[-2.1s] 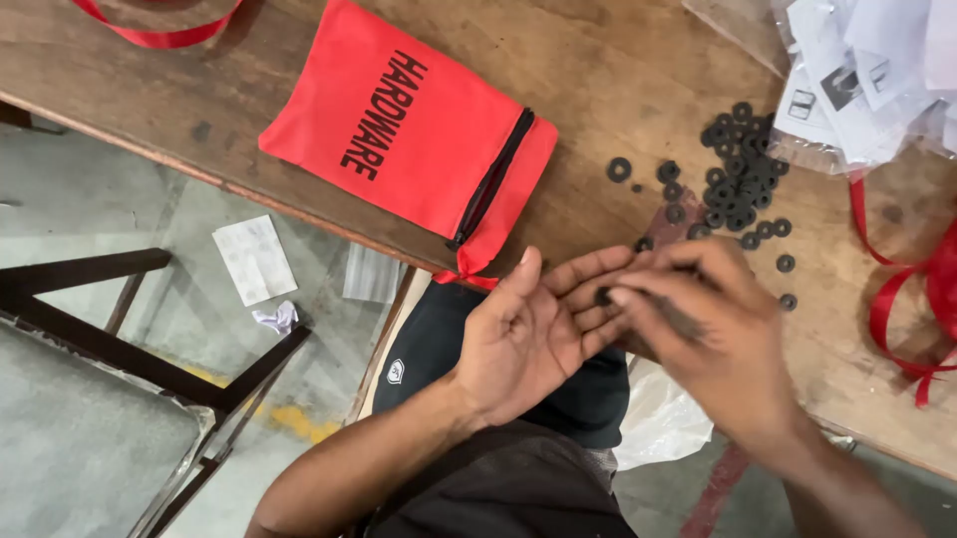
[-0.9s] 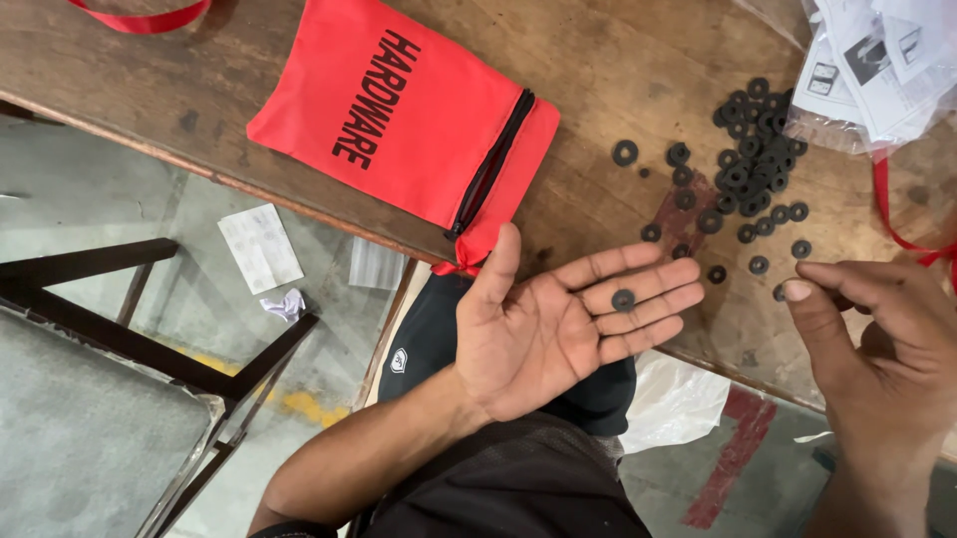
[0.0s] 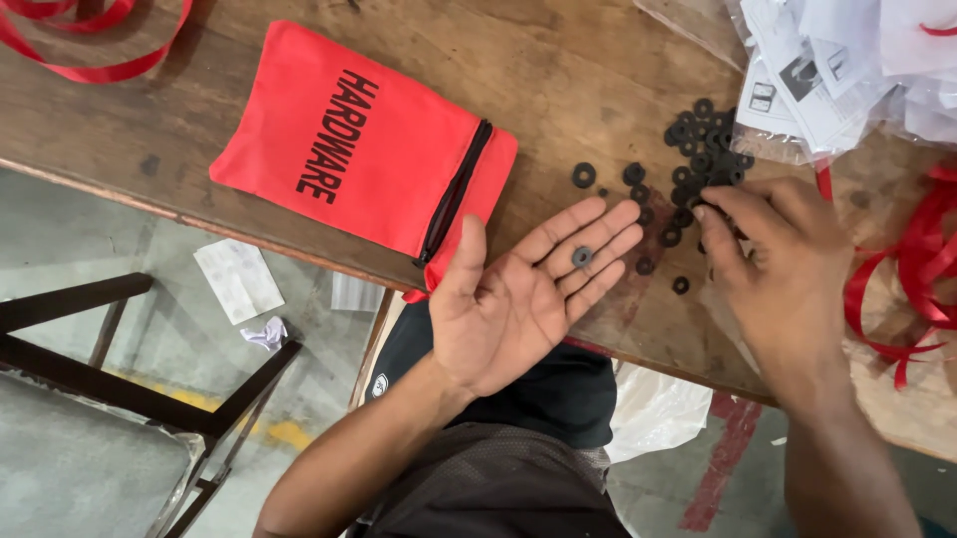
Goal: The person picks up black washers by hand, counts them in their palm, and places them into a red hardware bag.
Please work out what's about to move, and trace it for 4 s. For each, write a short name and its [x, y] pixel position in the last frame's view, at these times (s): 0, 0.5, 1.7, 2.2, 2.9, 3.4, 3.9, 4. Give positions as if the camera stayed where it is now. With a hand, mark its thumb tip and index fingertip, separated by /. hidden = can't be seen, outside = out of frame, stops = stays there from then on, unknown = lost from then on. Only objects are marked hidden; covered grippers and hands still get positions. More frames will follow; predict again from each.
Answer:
right hand: [703, 215]/[713, 200] [672, 280]/[671, 273] [751, 273]/[763, 255] [719, 225]/[728, 195] [689, 253]/[696, 242] [720, 284]/[727, 263] [746, 241]/[760, 225] [717, 239]/[731, 213]

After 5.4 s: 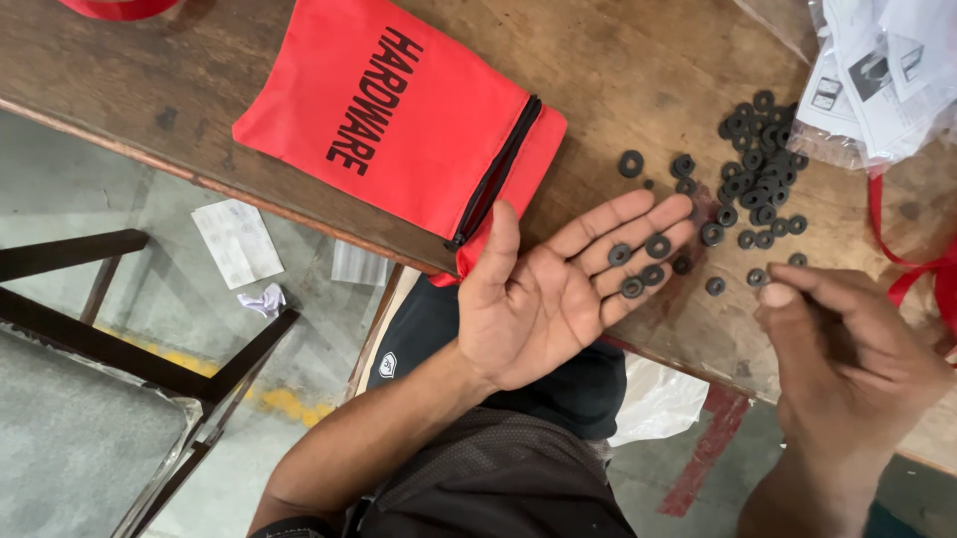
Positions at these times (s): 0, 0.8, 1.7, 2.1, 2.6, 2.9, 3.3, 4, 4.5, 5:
black washer: [619, 254] [622, 253] [632, 261] [629, 264] [621, 258] [622, 259] [638, 259] stops
black washer: hidden hidden hidden hidden hidden hidden [629, 307] [589, 309] stops
left hand: [498, 196]/[650, 195] [496, 195]/[650, 195] [503, 199]/[665, 206] [491, 195]/[666, 206] [478, 200]/[648, 200] [481, 201]/[649, 201] [497, 195]/[666, 199] stops
right hand: [774, 290]/[783, 280] [763, 204]/[780, 192] [591, 316]/[579, 292] [766, 311]/[784, 295] [796, 234]/[807, 217] [756, 210]/[775, 203] [646, 328]/[650, 320] [572, 359]/[589, 311] [585, 367]/[615, 307] [614, 344]/[648, 297]

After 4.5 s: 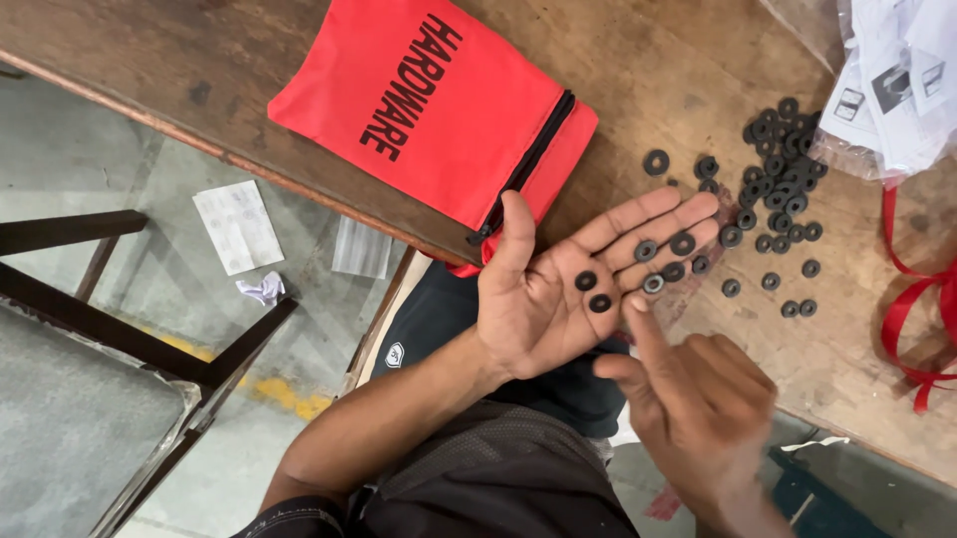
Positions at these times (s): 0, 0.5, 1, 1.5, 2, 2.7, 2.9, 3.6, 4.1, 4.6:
red HARDWARE zip bag: [437, 114] [437, 114] [437, 114] [437, 114] [437, 114] [392, 113] [398, 106] [357, 138] [460, 151] [517, 151]
left hand: [502, 187]/[677, 192] [510, 183]/[682, 194] [506, 185]/[680, 196] [514, 185]/[687, 197] [750, 267]/[767, 269] [476, 201]/[456, 165] [473, 192]/[460, 174] [426, 220]/[395, 195] [401, 226]/[363, 208] [476, 200]/[448, 174]
right hand: [595, 359]/[630, 298] [623, 338]/[661, 291] [621, 334]/[669, 277] [652, 324]/[706, 260] [756, 252]/[678, 211] [722, 215]/[614, 194] [684, 182]/[564, 176] [693, 70]/[440, 38] [744, 73]/[438, 52] [611, 296]/[583, 205]

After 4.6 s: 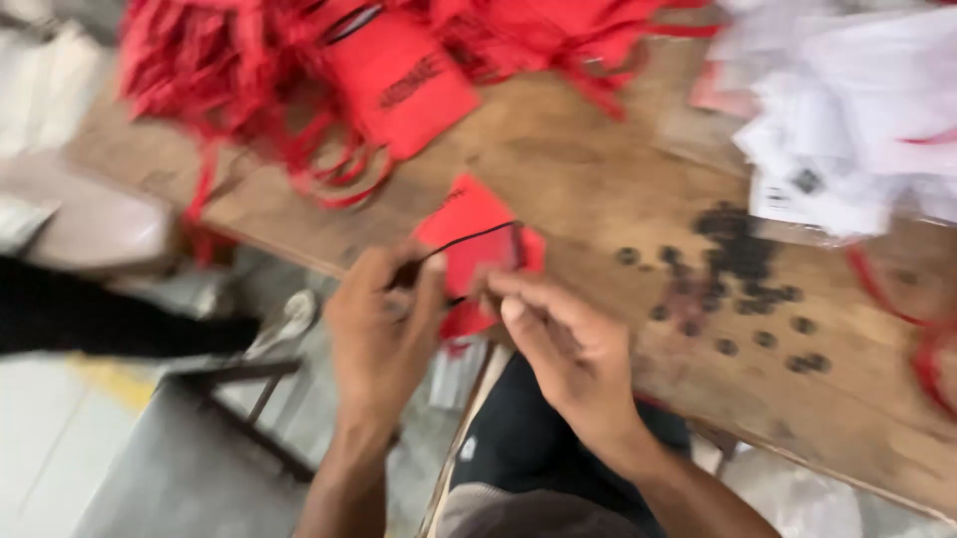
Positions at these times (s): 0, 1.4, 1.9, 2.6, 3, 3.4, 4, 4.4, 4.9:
red HARDWARE zip bag: [476, 247] [471, 225] stops
clear packet with instruction sheet: hidden [553, 295] [497, 344] [557, 356] [514, 342] [527, 333] [614, 362] [619, 377] [598, 361]
clear packet with printed leaflet: hidden [903, 133] [775, 184] [606, 251] [758, 277] [591, 318] [624, 395] [629, 388] [604, 367]
left hand: [445, 260]/[430, 250] [528, 271]/[542, 236] [490, 273]/[514, 289] [552, 291]/[564, 286] [512, 267]/[547, 263] [494, 257]/[533, 260] [551, 345]/[552, 280] [536, 374]/[564, 361] [523, 337]/[554, 307]
right hand: [522, 303]/[511, 266] [858, 222]/[904, 142] unknown

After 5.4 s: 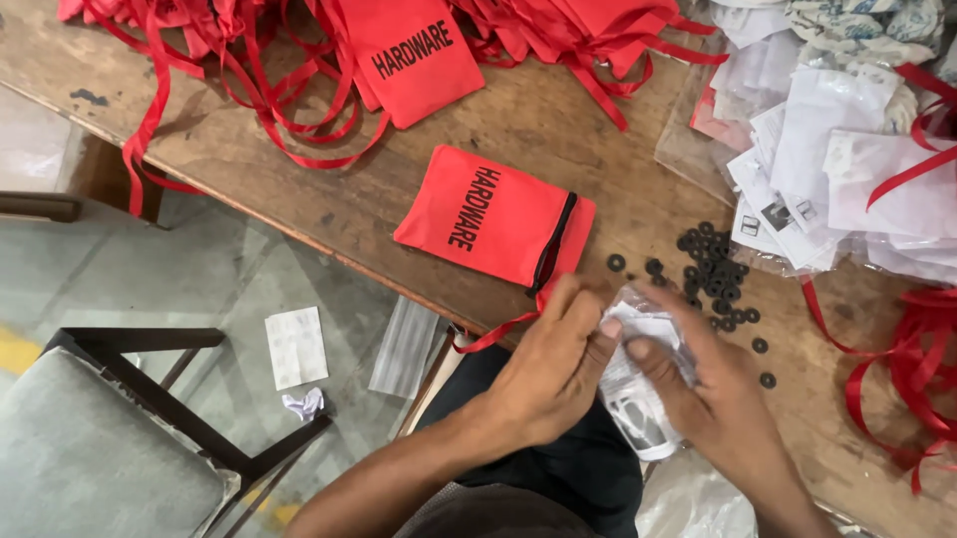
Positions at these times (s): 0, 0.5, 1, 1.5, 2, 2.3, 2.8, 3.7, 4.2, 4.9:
red HARDWARE zip bag: [495, 220] [481, 205] [487, 206] [488, 195] [499, 219] [483, 207] [487, 225] [505, 234] [498, 222] [499, 240]
clear packet with instruction sheet: [643, 374] [608, 264] [574, 306] [577, 277] [573, 269] [569, 267] hidden hidden hidden hidden
clear packet with printed leaflet: [646, 380] [611, 271] [577, 310] [580, 282] [576, 272] [572, 270] hidden hidden hidden hidden
left hand: [617, 328]/[615, 301] [532, 238]/[517, 235] [552, 257]/[542, 242] [538, 256]/[530, 234] [547, 268]/[541, 257] [536, 253]/[526, 241] [554, 269]/[545, 251] [550, 254]/[548, 207] [505, 295]/[481, 254] [492, 322]/[489, 301]
right hand: [638, 345]/[655, 285] [611, 243]/[629, 214] [554, 253]/[545, 244] [576, 299]/[625, 230] [585, 280]/[564, 258] [575, 289]/[580, 240] [568, 259]/[565, 237] [549, 316]/[542, 298] [542, 295]/[538, 287] [594, 243]/[598, 219]

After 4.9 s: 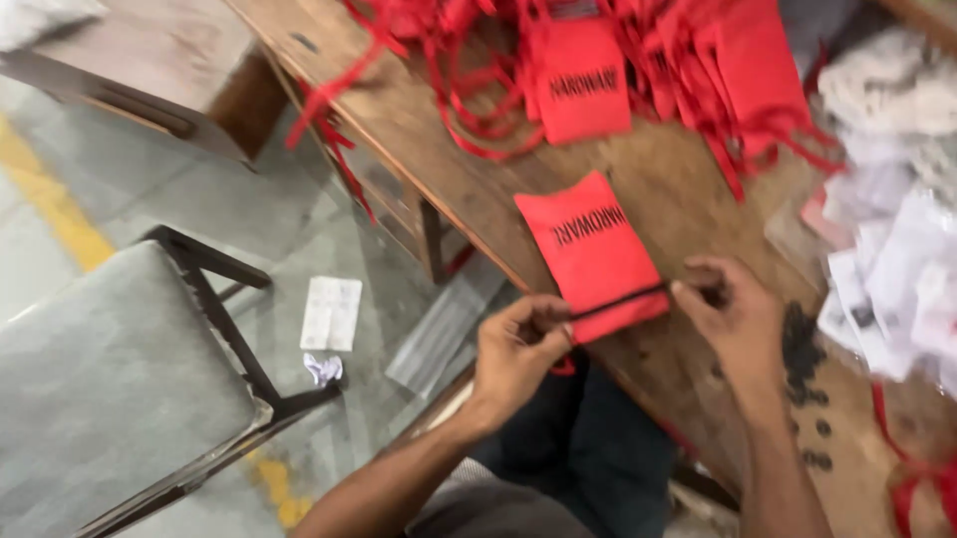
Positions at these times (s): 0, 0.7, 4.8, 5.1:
red HARDWARE zip bag: [594, 257] [663, 297] hidden outside
left hand: [567, 328]/[569, 309] [611, 377]/[619, 353] [784, 471]/[839, 442] [709, 397]/[721, 350]
right hand: [681, 285]/[691, 265] [727, 327]/[729, 275] unknown

